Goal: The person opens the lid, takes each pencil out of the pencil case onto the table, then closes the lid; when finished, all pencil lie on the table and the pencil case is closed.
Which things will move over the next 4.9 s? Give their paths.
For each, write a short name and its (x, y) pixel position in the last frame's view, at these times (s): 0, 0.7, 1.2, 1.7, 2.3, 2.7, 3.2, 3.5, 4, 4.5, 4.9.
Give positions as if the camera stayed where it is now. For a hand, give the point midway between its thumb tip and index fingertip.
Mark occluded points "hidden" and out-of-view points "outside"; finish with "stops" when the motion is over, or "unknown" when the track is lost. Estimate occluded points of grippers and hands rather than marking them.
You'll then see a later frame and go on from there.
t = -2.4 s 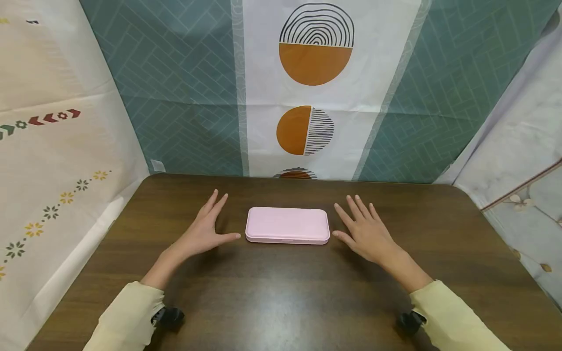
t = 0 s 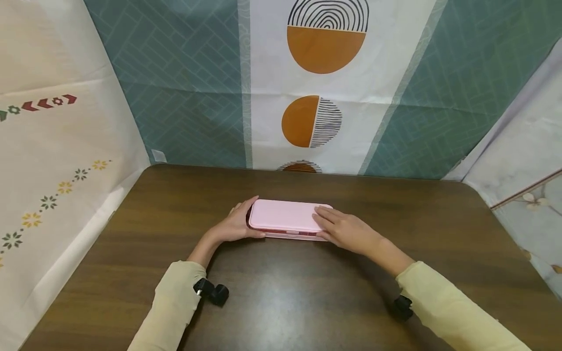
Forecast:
pink pencil case lid: (291, 215) (296, 193) (297, 186) stops
right hand: (314, 227) (323, 190) (332, 176) (326, 177) (329, 175) (325, 188) (305, 210) (298, 211) (295, 214) (295, 209) (296, 205)

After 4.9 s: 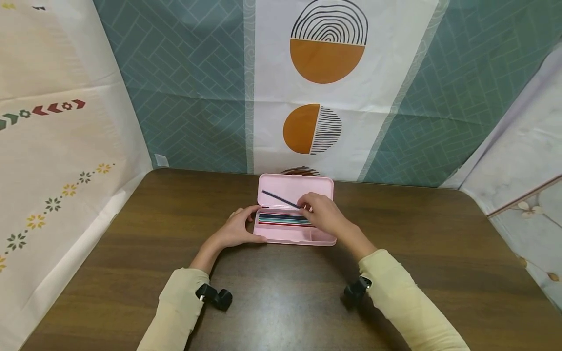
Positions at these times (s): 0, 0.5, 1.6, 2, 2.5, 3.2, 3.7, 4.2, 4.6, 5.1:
dark blue pencil: (295, 205) (307, 199) (349, 207) (348, 212) stops
right hand: (296, 210) (305, 201) (346, 204) (345, 211) (344, 212) (347, 207) (326, 204) (301, 212) (296, 217) (295, 217)

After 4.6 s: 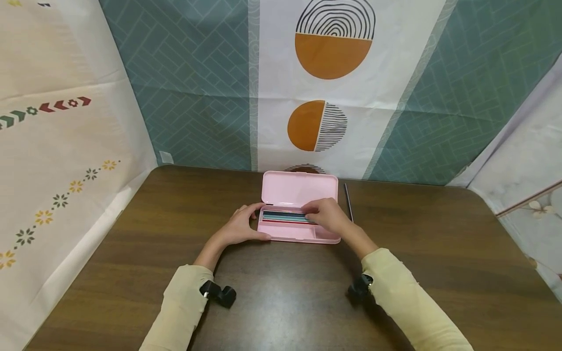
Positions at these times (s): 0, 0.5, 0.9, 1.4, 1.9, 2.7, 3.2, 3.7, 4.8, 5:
black pencil: hidden hidden (297, 212) (302, 204) (317, 195) (353, 198) (363, 209) stops
right hand: (300, 215) (299, 215) (299, 213) (303, 207) (317, 198) (351, 197) (360, 209) (359, 212) (360, 206) (358, 201)

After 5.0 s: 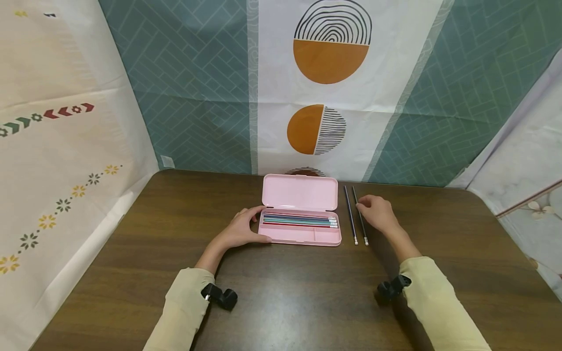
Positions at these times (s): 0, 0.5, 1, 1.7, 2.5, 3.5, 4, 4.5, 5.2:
dark blue pencil: hidden hidden hidden (299, 217) (312, 197) (363, 192) (371, 204) (371, 213) (370, 214)
right hand: (357, 203) (327, 207) (304, 217) (300, 221) (311, 204) (359, 194) (368, 202) (366, 213) (365, 213)

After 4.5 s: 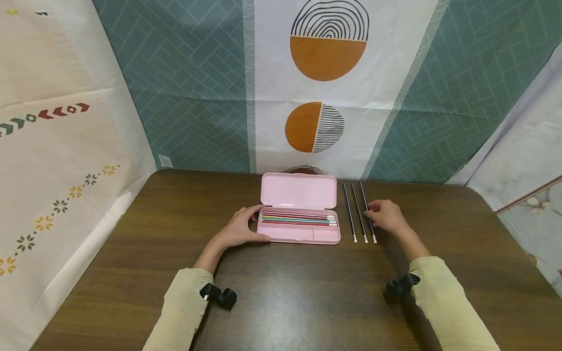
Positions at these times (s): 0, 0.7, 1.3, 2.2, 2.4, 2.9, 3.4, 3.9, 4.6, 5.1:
teal pencil: hidden hidden hidden (295, 220) (295, 220) (295, 220) (297, 219) (307, 198) (337, 187) (359, 190)
right hand: (365, 210) (364, 211) (365, 208) (317, 211) (309, 216) (306, 221) (307, 220) (312, 206) (338, 193) (360, 194)

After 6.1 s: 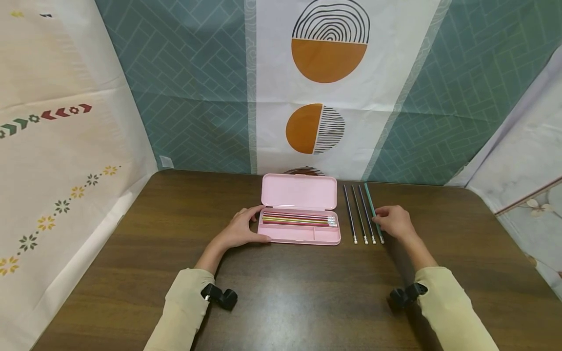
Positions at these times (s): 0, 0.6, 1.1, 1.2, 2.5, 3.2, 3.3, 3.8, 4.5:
red pencil: hidden (297, 224) (297, 224) (297, 224) (297, 224) (297, 222) (297, 219) (307, 205) (333, 191)
right hand: (373, 217) (373, 218) (373, 216) (372, 211) (307, 224) (307, 225) (308, 225) (316, 212) (336, 199)

